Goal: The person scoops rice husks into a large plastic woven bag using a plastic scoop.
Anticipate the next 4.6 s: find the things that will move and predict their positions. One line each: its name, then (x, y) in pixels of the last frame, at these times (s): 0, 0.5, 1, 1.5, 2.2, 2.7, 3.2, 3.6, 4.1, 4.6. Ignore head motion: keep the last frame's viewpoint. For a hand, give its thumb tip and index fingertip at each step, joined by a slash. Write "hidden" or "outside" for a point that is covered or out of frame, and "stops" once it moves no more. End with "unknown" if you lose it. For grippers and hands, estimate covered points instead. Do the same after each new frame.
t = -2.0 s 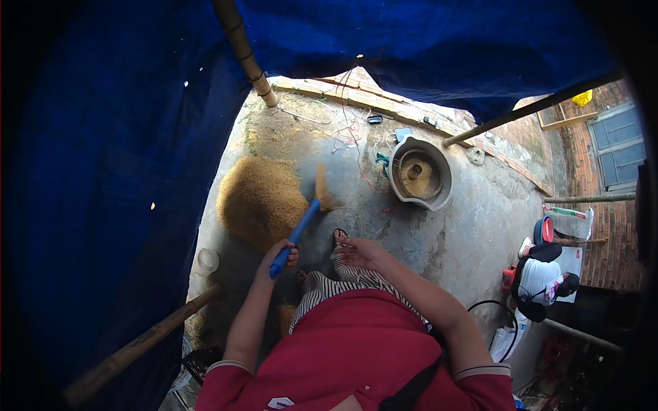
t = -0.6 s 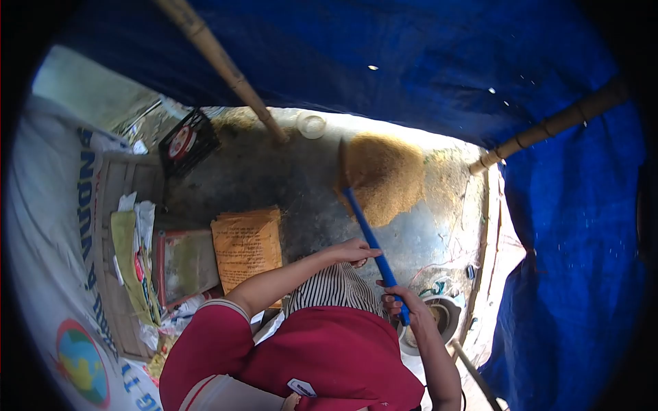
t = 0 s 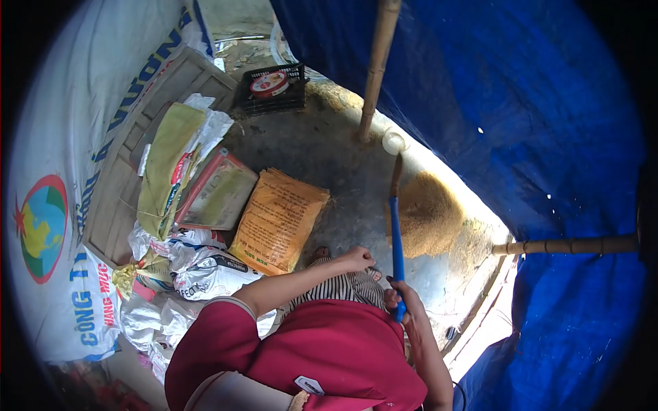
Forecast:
broom with blue handle: (396, 228) (342, 216) (315, 181) (337, 150) (291, 113) (277, 102) (284, 133) stops
left hand: (374, 261)/(368, 260) (340, 245)/(344, 255) (317, 221)/(312, 211) (353, 172)/(340, 146) (286, 91)/(280, 92) (291, 77)/(290, 64) (327, 126)/(324, 115) (315, 187)/(306, 172) (285, 237)/(273, 224) (175, 231)/(168, 223)
right hand: (394, 282)/(389, 279) (348, 265)/(331, 263) (310, 248)/(313, 248) (344, 163)/(340, 170) (344, 127)/(343, 129) (358, 129)/(355, 131) (343, 115)/(337, 115) (330, 163)/(323, 161) (296, 203)/(287, 202) (218, 227)/(217, 226)

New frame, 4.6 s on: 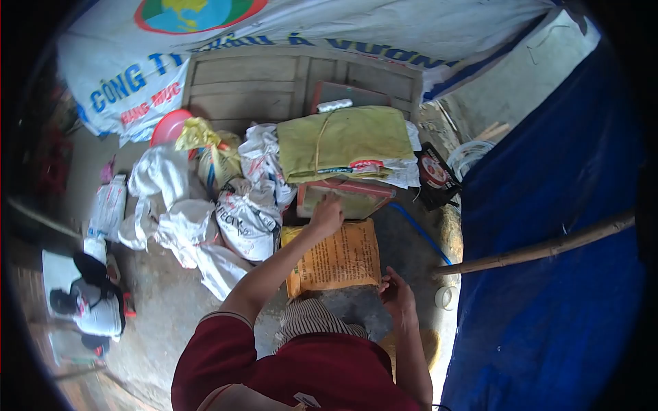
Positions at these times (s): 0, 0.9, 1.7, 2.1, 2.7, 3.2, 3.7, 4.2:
yellow-green woven sack: (344, 139) (347, 140) (300, 142) (316, 155) (345, 167) (346, 163) (294, 185) (280, 171)
white sack with green and blue print: (365, 166) (365, 166) (357, 157) (356, 174) (366, 206) (365, 195) (382, 151) (379, 143)
white sack with red text and colorful edge: hidden hidden (398, 181) (401, 180) (407, 210) (412, 205) (402, 202) (389, 199)
left hand: (339, 213)/(340, 200) (336, 164)/(336, 158) (330, 134)/(329, 132) (327, 160)/(327, 159) (337, 212)/(344, 184) (347, 191)/(346, 184) (330, 157)/(333, 163) (321, 155)/(324, 158)
right hand: (393, 273)/(390, 269) (403, 300)/(398, 296) (397, 282)/(391, 278) (369, 226)/(364, 225) (374, 241)/(368, 239) (395, 238)/(388, 236) (389, 203)/(384, 202) (402, 194)/(397, 200)

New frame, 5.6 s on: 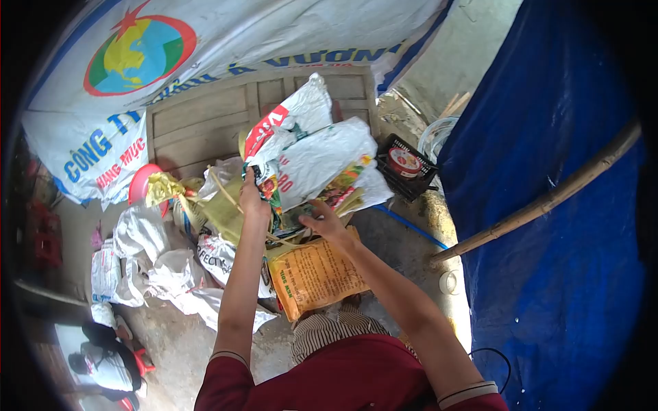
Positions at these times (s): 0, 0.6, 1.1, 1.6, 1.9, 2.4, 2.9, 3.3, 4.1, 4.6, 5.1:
yellow-green woven sack: (228, 209) (243, 206) (269, 229) (262, 233) (325, 105) (263, 208) (245, 174) (241, 166) (258, 161) (249, 156) (274, 182)
white sack with green and blue print: (303, 144) (305, 143) (302, 144) (295, 198) (294, 196) (279, 156) (292, 134) (298, 136) (315, 156) (308, 150) (300, 127)
white sack with red text and colorful edge: (344, 187) (354, 186) (366, 167) (348, 162) (379, 161) (428, 114) (474, 159) (447, 209) (386, 247) (415, 252) (420, 247)
left hand: (248, 167)/(258, 164) (263, 156)/(271, 155) (281, 221)/(281, 178) (238, 211)/(240, 181) (230, 205)/(222, 181) (223, 184)/(214, 167) (268, 176)/(250, 156) (274, 173)/(262, 154) (346, 202)/(344, 203) (286, 198)/(272, 177) (260, 150)/(264, 155)
right hand: (299, 215)/(306, 201) (304, 188)/(302, 186) (316, 174)/(318, 173) (369, 125)/(367, 127) (421, 101)/(417, 103) (521, 86)/(517, 87) (549, 154)/(547, 156) (515, 183)/(512, 184) (486, 211)/(483, 209) (462, 232)/(465, 232) (478, 230)/(478, 229)

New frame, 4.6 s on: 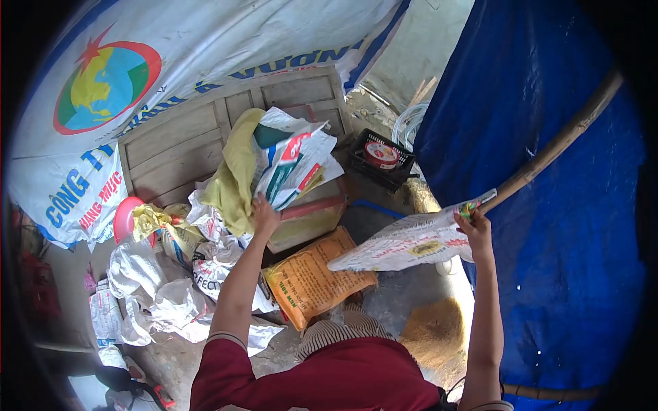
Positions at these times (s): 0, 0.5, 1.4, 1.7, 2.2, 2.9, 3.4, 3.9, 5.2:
yellow-green woven sack: (234, 175) (263, 197) (248, 216) (248, 216) (232, 203) (266, 175) (220, 200) stops
white sack with green and blue print: (293, 159) (282, 137) (288, 174) (283, 175) (284, 165) (380, 125) (390, 176) (308, 225) (229, 137)
white sack with red text and colorful edge: (416, 241) (418, 226) (302, 267) (284, 271) (289, 239) (374, 181) (401, 229) (301, 292) (244, 325)
left hand: (278, 211)/(260, 192) (245, 166)/(249, 171) (293, 193)/(293, 200) (294, 206)/(295, 198) (288, 222)/(250, 195) (253, 204)/(252, 202) (329, 205)/(319, 182) (316, 254)/(314, 247) (259, 315)/(261, 305)
right hand: (457, 215)/(460, 215) (471, 210)/(471, 210) (316, 225)/(320, 207) (299, 227)/(297, 216) (323, 167)/(333, 180) (491, 136)/(490, 133) (499, 174)/(492, 174) (462, 175)/(458, 175) (213, 152)/(220, 148)

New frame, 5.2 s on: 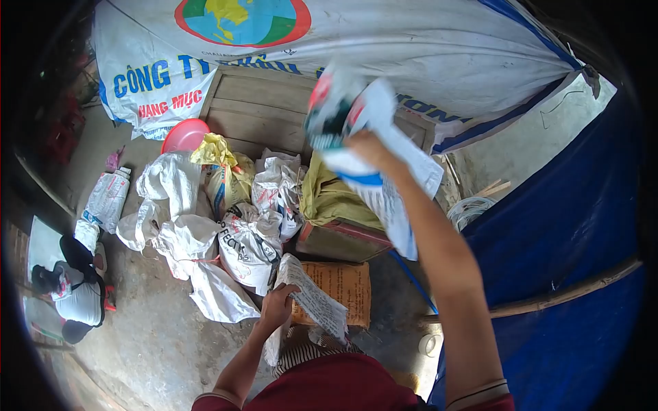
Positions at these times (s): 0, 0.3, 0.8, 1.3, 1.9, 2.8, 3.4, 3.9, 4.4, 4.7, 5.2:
white sack with green and blue print: (370, 144) (366, 195) (362, 203) (358, 213) (361, 210) (328, 164) (161, 244) (131, 249) (150, 282) (153, 392) (207, 409)
white sack with red text and colorful edge: (308, 303) (310, 300) (310, 300) (302, 277) (364, 311) (478, 213) (327, 184) stops
left hand: (289, 298)/(297, 291) (284, 299)/(293, 290) (294, 297)/(302, 289) (289, 231)/(298, 229) (336, 249)/(325, 247) (268, 159)/(261, 148) (136, 252)/(127, 240) (184, 256)/(189, 243) (193, 295)/(195, 280) (177, 393)/(154, 370) outside
right hand: (346, 145)/(350, 145) (330, 208)/(327, 201) (315, 219)/(332, 185) (337, 289)/(340, 267) (426, 328)/(417, 324) (534, 225)/(536, 207) (356, 243)/(353, 224) (287, 301)/(300, 261) (273, 333)/(287, 301) (275, 383)/(291, 354) outside

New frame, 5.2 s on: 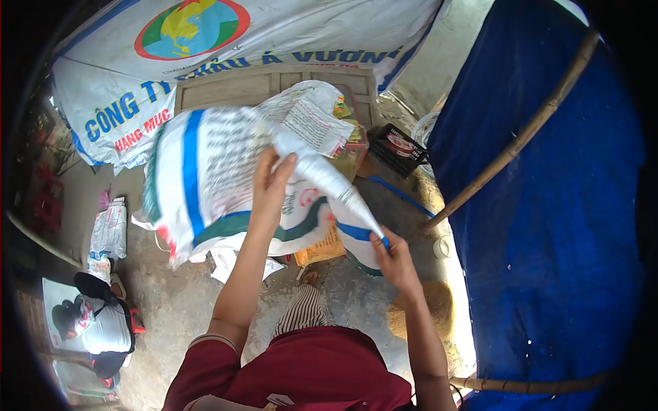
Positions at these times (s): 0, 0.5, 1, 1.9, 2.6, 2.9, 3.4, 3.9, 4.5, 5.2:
white sack with green and blue print: (252, 180) (406, 226) (418, 196) (429, 202) (439, 265) (439, 274) (399, 265) (473, 200) (382, 262) (397, 262)
left hand: (294, 160)/(292, 148) (365, 283)/(374, 257) (350, 234)/(347, 237) (446, 128)/(451, 135) (417, 188)/(420, 196) (428, 175)/(430, 176) (328, 235)/(323, 225) (412, 82)/(413, 92) (343, 183)/(351, 192) (413, 264)/(417, 267)
right hand: (373, 238)/(370, 233) (442, 228)/(435, 217) (439, 199)/(449, 200) (466, 269)/(466, 269) (480, 288)/(482, 290) (507, 283)/(505, 281) (392, 326)/(390, 324) (565, 241)/(586, 222) (417, 292)/(418, 282) (420, 266)/(416, 262)

